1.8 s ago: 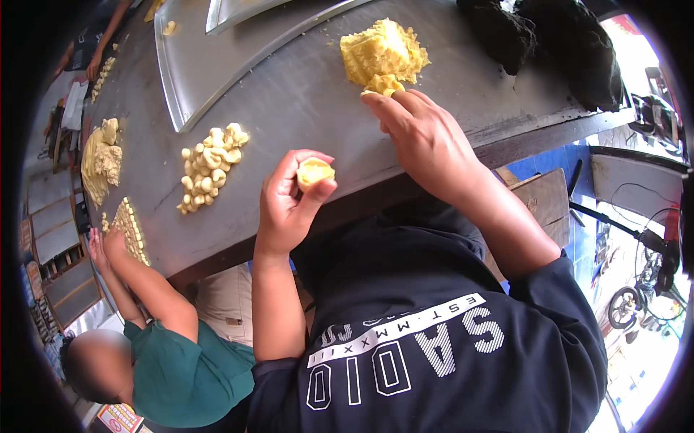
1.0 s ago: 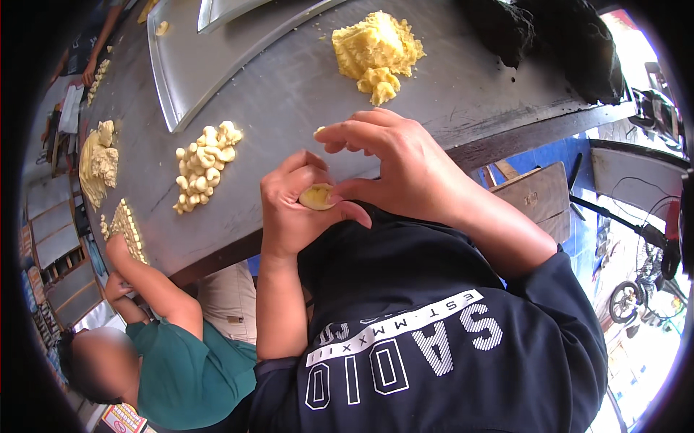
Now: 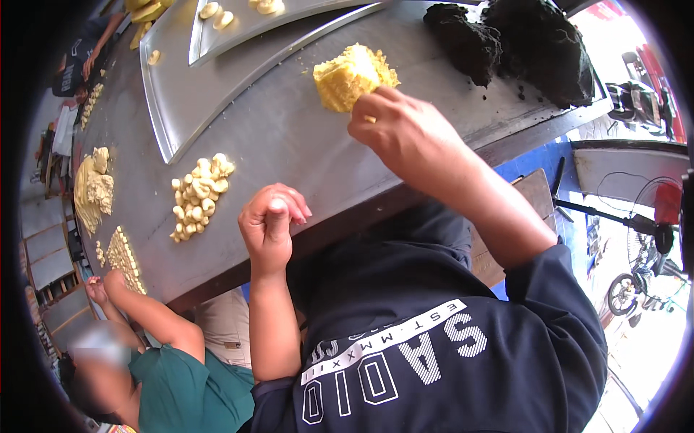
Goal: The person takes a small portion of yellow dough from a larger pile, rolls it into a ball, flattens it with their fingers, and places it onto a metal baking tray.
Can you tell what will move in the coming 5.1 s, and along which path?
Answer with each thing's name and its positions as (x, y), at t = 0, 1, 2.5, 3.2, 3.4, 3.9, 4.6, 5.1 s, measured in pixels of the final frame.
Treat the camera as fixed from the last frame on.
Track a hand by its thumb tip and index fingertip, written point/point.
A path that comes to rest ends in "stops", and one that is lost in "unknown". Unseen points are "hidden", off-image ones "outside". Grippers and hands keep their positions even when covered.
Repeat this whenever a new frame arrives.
filled pale dough ball: (305, 218) (307, 205) (298, 205) (296, 205) (299, 204) (297, 210) (220, 179) (219, 184)
small lump of yellow filling: hidden (372, 129) (365, 119) (368, 136) (370, 142) (364, 142) (379, 146) (372, 138)
left hand: (289, 201)/(295, 219) (305, 204)/(300, 168) (296, 206)/(286, 198) (300, 206)/(289, 211) (293, 199)/(282, 198) (292, 200)/(281, 190) (216, 169)/(212, 161) (200, 178)/(204, 168)
right hand: (372, 134)/(360, 127) (376, 141)/(361, 124) (378, 133)/(364, 128) (375, 156)/(362, 151) (375, 159)/(366, 150) (367, 157)/(359, 143) (397, 147)/(385, 138) (389, 154)/(370, 144)

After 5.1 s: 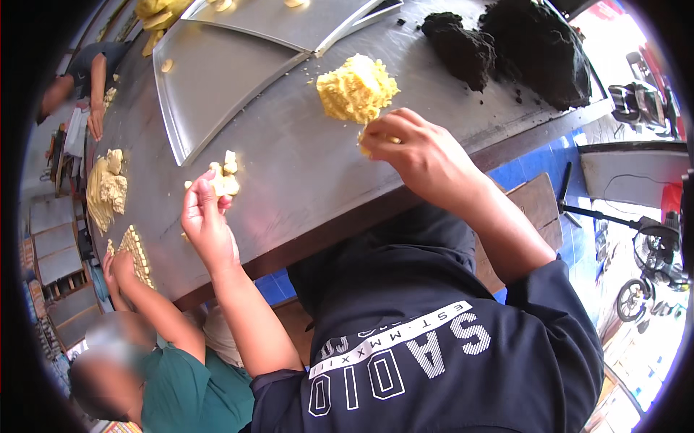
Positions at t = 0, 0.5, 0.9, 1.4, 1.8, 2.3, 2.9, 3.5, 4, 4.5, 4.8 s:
pale dough wrapper piece: (215, 186) (276, 208) (281, 208) (288, 208) (294, 208) (294, 204) (296, 202) (325, 231) (235, 223) (245, 216) (309, 209)
small lump of yellow filling: (372, 143) (370, 146) (377, 142) (384, 137) (378, 146) (370, 158) (304, 202) hidden hidden hidden hidden
left hand: (212, 180)/(215, 171) (283, 206)/(277, 197) (301, 213)/(296, 194) (320, 126)/(307, 144) (278, 131)/(293, 144) (281, 203)/(274, 198) (308, 199)/(305, 184) (367, 232)/(330, 211) (221, 221)/(245, 210) (241, 207)/(250, 205) (345, 221)/(317, 200)
right hand: (389, 158)/(370, 149) (377, 156)/(370, 141) (367, 155)/(372, 143) (385, 149)/(381, 130) (369, 147)/(368, 136) (379, 170)/(369, 158) (329, 207)/(310, 196) (321, 215)/(296, 187) (341, 181)/(336, 177) (312, 176)/(310, 165) (349, 154)/(345, 146)

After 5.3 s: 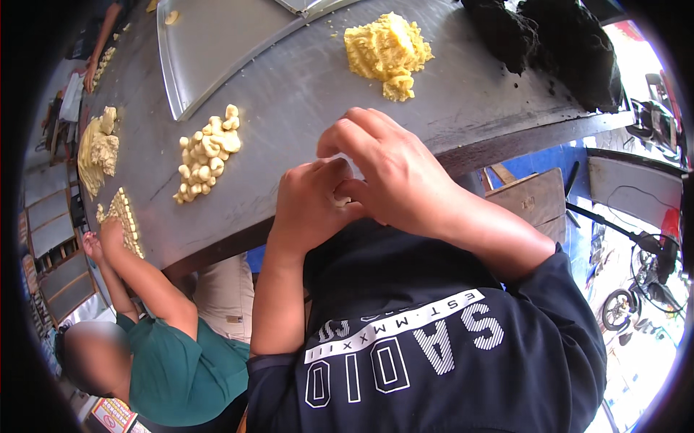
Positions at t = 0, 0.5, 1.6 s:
pale dough wrapper piece: (342, 199) (290, 177) (292, 177)
small lump of yellow filling: (398, 88) hidden (381, 104)
left hand: (380, 212)/(342, 189) (341, 179)/(313, 183) (306, 177)/(300, 165)
right hand: (345, 181)/(339, 156) (407, 104)/(395, 101) (401, 120)/(381, 110)

